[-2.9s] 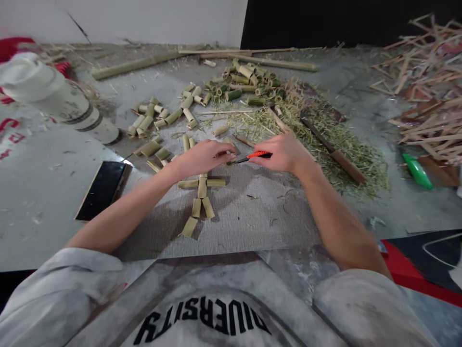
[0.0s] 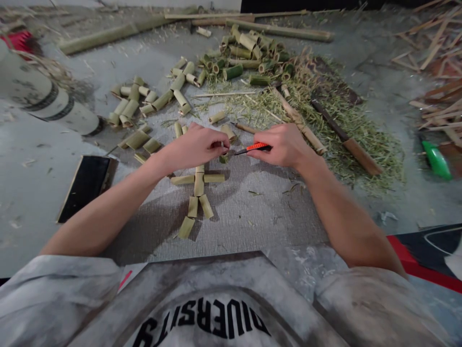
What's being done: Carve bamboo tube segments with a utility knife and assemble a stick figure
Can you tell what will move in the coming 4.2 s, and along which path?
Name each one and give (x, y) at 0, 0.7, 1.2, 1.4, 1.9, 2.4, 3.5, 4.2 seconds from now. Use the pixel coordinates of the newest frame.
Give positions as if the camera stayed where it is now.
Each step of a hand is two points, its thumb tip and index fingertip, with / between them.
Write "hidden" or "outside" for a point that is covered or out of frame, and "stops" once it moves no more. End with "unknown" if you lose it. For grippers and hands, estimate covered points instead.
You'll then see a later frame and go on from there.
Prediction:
right hand: (246, 153)/(258, 151) (245, 151)/(256, 150) (243, 153)/(256, 151) (243, 154)/(254, 151) (242, 156)/(253, 152) (242, 155)/(253, 152) (232, 151)/(240, 153) (233, 148)/(243, 155)

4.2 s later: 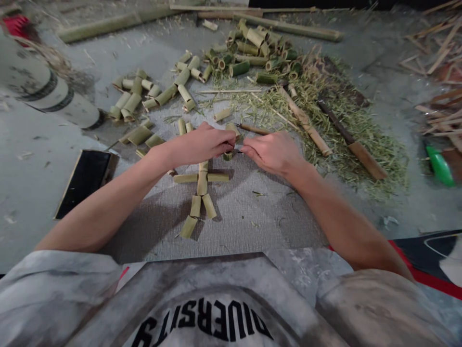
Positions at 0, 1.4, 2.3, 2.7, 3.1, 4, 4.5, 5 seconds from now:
orange and black utility knife: (258, 150) (257, 150) (255, 150) (255, 151) (256, 154) (286, 137) (283, 135) (244, 161)
short partly peeled green bamboo tube: (228, 153) (228, 154) (228, 154) (229, 154) (229, 155) (236, 131) (221, 148) (195, 168)
left hand: (231, 145)/(227, 153) (228, 147)/(224, 153) (228, 146)/(222, 153) (229, 148)/(224, 153) (231, 148)/(225, 153) (237, 114)/(233, 127) (213, 156)/(220, 143) (196, 177)/(209, 155)
right hand: (239, 148)/(247, 154) (237, 135)/(252, 155) (238, 137)/(252, 158) (238, 138)/(250, 157) (236, 139)/(252, 160) (280, 115)/(265, 146) (282, 123)/(266, 145) (235, 163)/(229, 162)

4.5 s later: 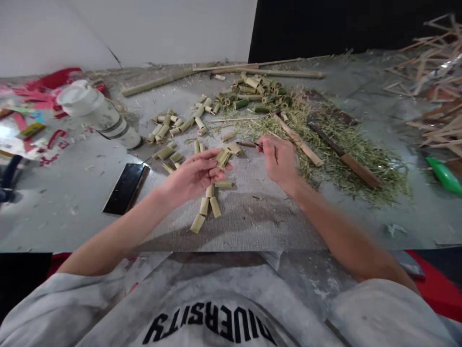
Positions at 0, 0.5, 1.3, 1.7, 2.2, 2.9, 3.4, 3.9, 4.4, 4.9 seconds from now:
orange and black utility knife: (269, 148) (241, 168) (242, 168) (237, 173) stops
short partly peeled green bamboo tube: (223, 158) (204, 172) (211, 164) (207, 168) (209, 170) (207, 169) stops
left hand: (217, 163)/(222, 155) (205, 178)/(214, 163) (230, 184)/(220, 156) (223, 186)/(215, 160) (225, 189)/(217, 162) (228, 186)/(215, 164) (229, 187)/(215, 165) (227, 185)/(214, 166) (222, 175)/(214, 168) (222, 178)/(216, 171)
right hand: (264, 139)/(259, 157) (233, 169)/(230, 170) (232, 174)/(228, 169) (226, 178)/(223, 171) (226, 180)/(222, 174) (227, 179)/(222, 174) (226, 179)/(219, 173) (223, 178)/(220, 171) (220, 177)/(222, 169) (222, 177)/(225, 172)

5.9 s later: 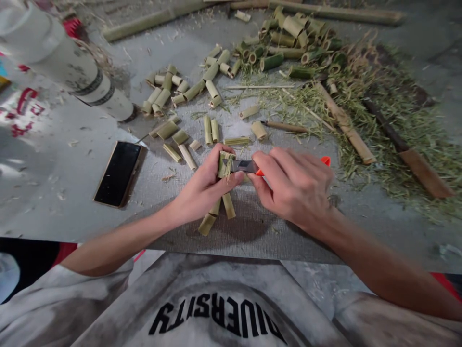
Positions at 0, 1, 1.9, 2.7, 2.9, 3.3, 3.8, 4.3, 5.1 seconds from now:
orange and black utility knife: (272, 167) (271, 170) (274, 167) (267, 171) (279, 162) (301, 134) (313, 131) (281, 163) (278, 170)
short partly peeled green bamboo tube: (226, 165) (233, 165) (231, 161) (231, 159) (235, 169) (239, 172) (231, 161) (232, 160) (235, 164)
left hand: (246, 171)/(235, 165) (232, 157)/(249, 154) (230, 158)/(224, 167) (230, 155)/(231, 159) (233, 163)/(232, 170) (236, 170)/(236, 177) (230, 158)/(241, 151) (236, 160)/(242, 161) (236, 161)/(243, 160)
right hand: (248, 170)/(254, 161) (256, 173)/(255, 169) (260, 166)/(260, 158) (253, 176)/(253, 173) (258, 169)/(259, 162) (292, 127)/(294, 128) (299, 129)/(291, 130) (265, 166)/(262, 160) (257, 179)/(261, 172)

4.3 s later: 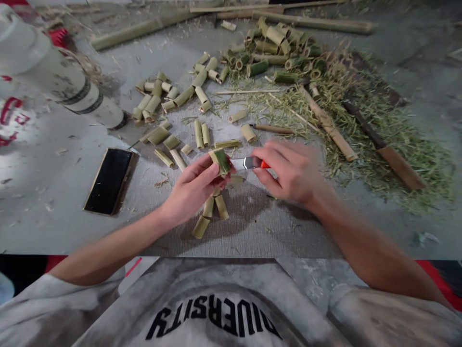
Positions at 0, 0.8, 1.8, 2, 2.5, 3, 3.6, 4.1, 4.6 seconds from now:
orange and black utility knife: (269, 163) (267, 170) (267, 170) (266, 169) (256, 171) (246, 192) (202, 221) (199, 228) (199, 228)
short partly peeled green bamboo tube: (221, 162) (224, 165) (224, 164) (222, 163) (185, 124) (190, 126) (188, 128) stops
left hand: (224, 162)/(231, 163) (225, 163)/(232, 162) (223, 164)/(228, 166) (220, 159)/(226, 163) (182, 125)/(191, 128) (187, 127)/(195, 131) (187, 128)/(189, 137) (187, 128)/(191, 138) (189, 130)/(191, 142)
right hand: (254, 167)/(251, 161) (247, 180)/(251, 172) (246, 180)/(251, 170) (247, 177)/(253, 169) (237, 179)/(242, 173) (221, 218)/(224, 186) (184, 248)/(160, 213) (175, 257)/(158, 211) (176, 256)/(160, 211)

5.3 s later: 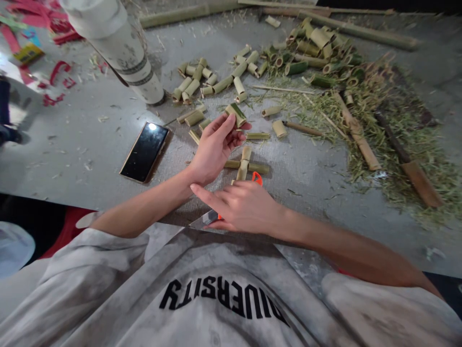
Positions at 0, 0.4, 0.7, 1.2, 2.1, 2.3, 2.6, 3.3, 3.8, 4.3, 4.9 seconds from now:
orange and black utility knife: (225, 208) (226, 208) (225, 210) (226, 211) (225, 213) (225, 212) (231, 207) (244, 203) (303, 156) (296, 159) (297, 161)
short partly peeled green bamboo tube: (236, 115) (236, 115) (237, 116) (239, 118) (246, 122) (245, 121) (239, 117) (242, 114) (258, 137) (261, 140) (265, 148)
left hand: (233, 114)/(237, 124) (233, 115)/(237, 124) (233, 115)/(236, 124) (236, 117)/(238, 129) (244, 121)/(250, 128) (243, 120)/(249, 127) (237, 117)/(244, 125) (243, 114)/(250, 118) (261, 139)/(264, 135) (258, 137)/(265, 133) (264, 154)/(271, 143)
right hand: (201, 231)/(192, 186) (202, 230)/(192, 186) (202, 230)/(192, 187) (203, 233)/(194, 189) (211, 212)/(190, 194) (219, 203)/(190, 192) (217, 201)/(199, 189) (228, 202)/(227, 199) (286, 170)/(283, 158) (280, 163)/(280, 163) (282, 165)/(283, 164)

